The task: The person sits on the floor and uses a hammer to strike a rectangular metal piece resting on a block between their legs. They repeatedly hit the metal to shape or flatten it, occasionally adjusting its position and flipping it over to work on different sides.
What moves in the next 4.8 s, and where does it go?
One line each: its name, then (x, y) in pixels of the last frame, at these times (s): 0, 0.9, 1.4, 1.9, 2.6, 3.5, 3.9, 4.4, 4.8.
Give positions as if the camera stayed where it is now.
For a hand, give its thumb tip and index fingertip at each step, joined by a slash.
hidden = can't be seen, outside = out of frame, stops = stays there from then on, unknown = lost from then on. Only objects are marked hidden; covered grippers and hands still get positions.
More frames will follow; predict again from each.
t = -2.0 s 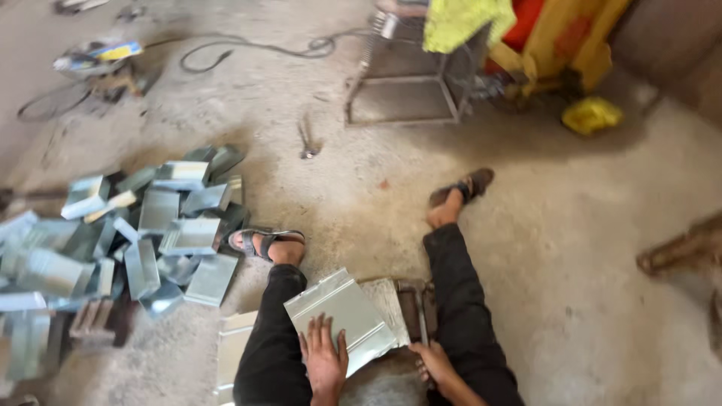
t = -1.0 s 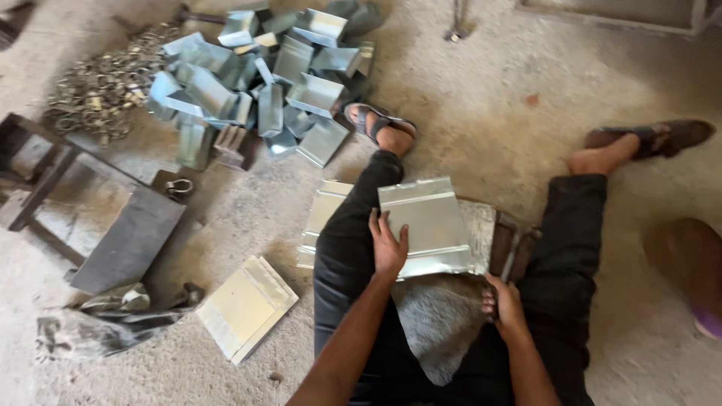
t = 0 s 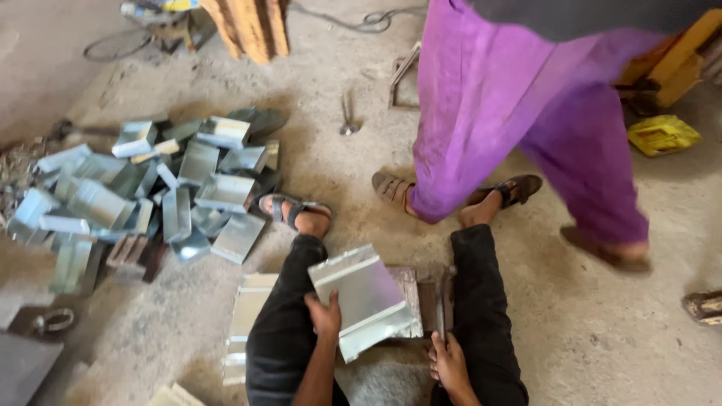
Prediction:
grooved rectangular metal sheet: (361, 300) (365, 280) (367, 278) (371, 284) (372, 285) (362, 290) (366, 296) (367, 300) (363, 291)
ball-peen hammer: (440, 310) (415, 372) outside (561, 342) (608, 381) (413, 347) (594, 373) (485, 302) (425, 343)
left hand: (336, 288)/(317, 289) (344, 279)/(330, 277) (346, 277)/(330, 273) (348, 284)/(333, 279) (350, 285)/(335, 280) (340, 289)/(326, 286) (343, 291)/(330, 288) (344, 295)/(330, 290) (342, 290)/(326, 285)
right hand: (434, 333)/(435, 343) (418, 388)/outside (494, 367)/(478, 363) (563, 366)/(526, 352) (577, 386)/(536, 364) (438, 369)/(438, 379) (588, 393)/(530, 374) (498, 342)/(480, 361) (445, 369)/(445, 381)

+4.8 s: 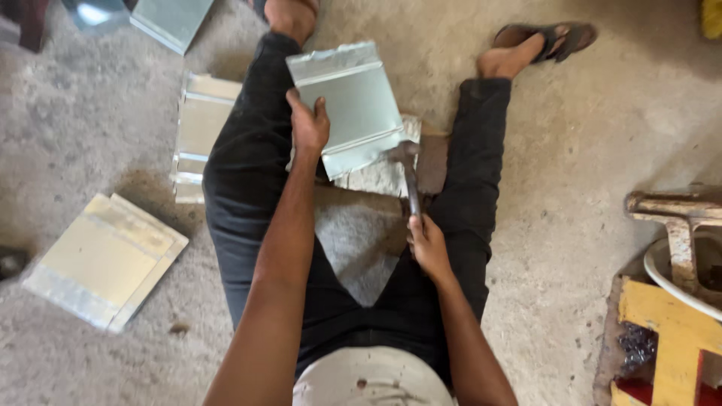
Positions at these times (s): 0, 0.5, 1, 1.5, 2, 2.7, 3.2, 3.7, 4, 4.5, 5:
grooved rectangular metal sheet: (347, 111) (348, 118) (351, 116) (356, 116) (356, 116) (357, 120) (356, 113) (358, 119) (359, 122) (356, 113) (354, 121)
ball-peen hammer: (412, 188) (519, 218) (520, 177) (593, 241) (468, 170) (481, 171) (401, 192) (445, 228) (503, 190) (394, 201) (466, 261)
left hand: (320, 103)/(300, 90) (321, 109)/(304, 99) (324, 106)/(307, 96) (329, 108)/(310, 98) (329, 109)/(305, 98) (330, 109)/(312, 99) (331, 105)/(312, 93) (330, 111)/(312, 100) (330, 114)/(313, 103) (329, 109)/(311, 100) (327, 116)/(306, 105)
right hand: (428, 219)/(418, 225) (488, 229)/(462, 224) (482, 204)/(468, 209) (612, 260)/(562, 243) (470, 219)/(455, 232) (479, 228)/(460, 233) (406, 230)/(404, 238) (439, 265)/(432, 246) (486, 249)/(464, 247) (403, 241)/(397, 251) (432, 269)/(423, 249)

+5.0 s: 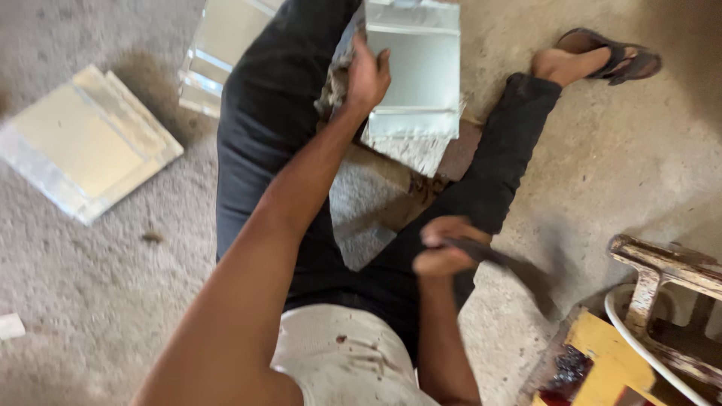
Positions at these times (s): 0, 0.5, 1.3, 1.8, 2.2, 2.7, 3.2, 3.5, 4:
grooved rectangular metal sheet: (412, 70) (418, 73) (398, 77) (387, 89) (394, 114) (385, 105) (391, 87) (391, 96) (396, 63)
ball-peen hammer: (496, 259) (479, 221) (432, 182) (429, 184) (437, 193) (439, 187) (445, 193) (440, 193) (420, 194)
left hand: (384, 54)/(365, 33) (388, 51)/(370, 32) (367, 59)/(341, 40) (353, 84)/(329, 67) (352, 143)/(335, 136) (346, 62)/(326, 42) (365, 163)/(347, 159) (353, 75)/(335, 58) (379, 53)/(363, 33)
right hand: (460, 257)/(453, 233) (451, 245)/(432, 238) (425, 209)/(411, 223) (432, 193)/(413, 205) (442, 194)/(426, 206) (438, 194)/(421, 204) (446, 199)/(427, 208) (436, 202)/(419, 212) (418, 212)/(403, 212)

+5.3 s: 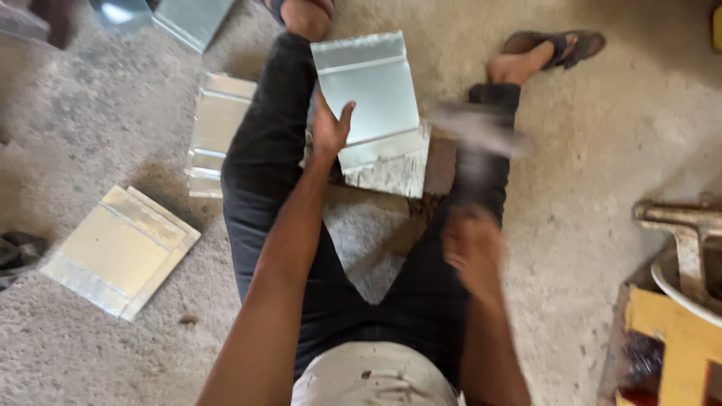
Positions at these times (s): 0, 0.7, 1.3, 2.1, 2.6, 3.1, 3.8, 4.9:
grooved rectangular metal sheet: (368, 99) (369, 114) (363, 110) (367, 110) (364, 112) (363, 114) (373, 110) (377, 107)
ball-peen hammer: (476, 175) (513, 190) (469, 183) (620, 216) (491, 180) (453, 188) (452, 179) (467, 203)
right hand: (465, 222)/(458, 235) (515, 245)/(479, 240) (469, 220)/(452, 226) (577, 248)/(534, 234) (489, 220)/(471, 225) (456, 211)/(442, 222) (460, 220)/(447, 229) (438, 228)/(433, 228)

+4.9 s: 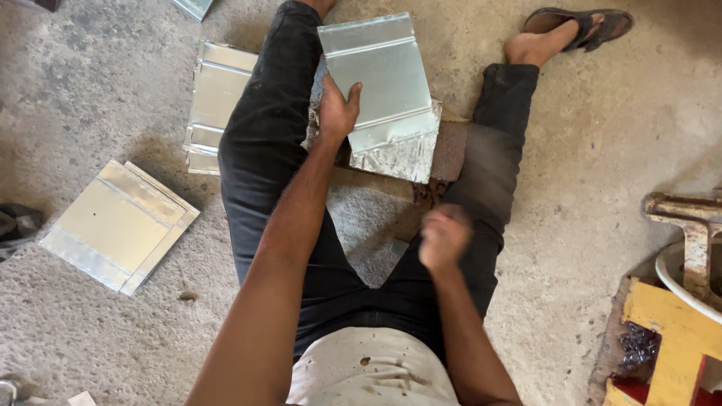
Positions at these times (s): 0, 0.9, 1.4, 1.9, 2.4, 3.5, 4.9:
grooved rectangular metal sheet: (377, 82) (375, 86) (373, 96) (375, 84) (375, 90) (374, 83) (385, 133)
ball-peen hammer: (468, 186) (491, 159) (431, 186) (450, 194) (504, 235) (409, 191) (445, 194)
left hand: (358, 88)/(338, 76) (356, 95)/(332, 74) (355, 91)/(329, 70) (354, 92)/(331, 76) (354, 96)/(330, 79) (352, 82)/(327, 63) (388, 186)/(397, 164)
right hand: (438, 211)/(433, 211) (490, 212)/(474, 218) (435, 214)/(423, 226) (431, 223)/(427, 217) (454, 246)/(446, 229) (405, 221)/(395, 227) (456, 197)/(429, 211)

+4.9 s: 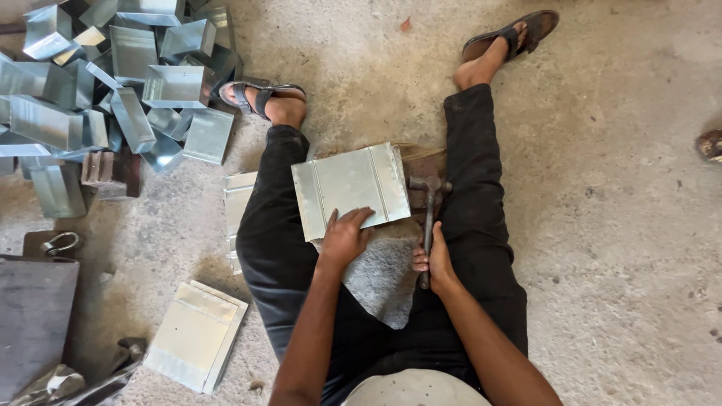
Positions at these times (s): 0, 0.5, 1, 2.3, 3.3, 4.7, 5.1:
grooved rectangular metal sheet: (351, 191) (348, 196) (347, 202) (342, 203) (342, 197) (338, 196) (335, 189)
ball-peen hammer: (429, 223) (425, 221) (412, 216) (405, 190) (409, 195) (470, 162) (417, 193)
left hand: (370, 231)/(371, 211) (313, 201)/(291, 192) (325, 201)/(294, 201) (318, 201)/(289, 204) (317, 198)/(291, 202) (312, 195)/(287, 201) (309, 193)/(283, 199)
right hand: (439, 223)/(422, 243) (424, 228)/(419, 243) (405, 236)/(408, 239) (415, 204)/(417, 224) (415, 212)/(415, 228) (458, 211)/(446, 222) (425, 219)/(424, 235)

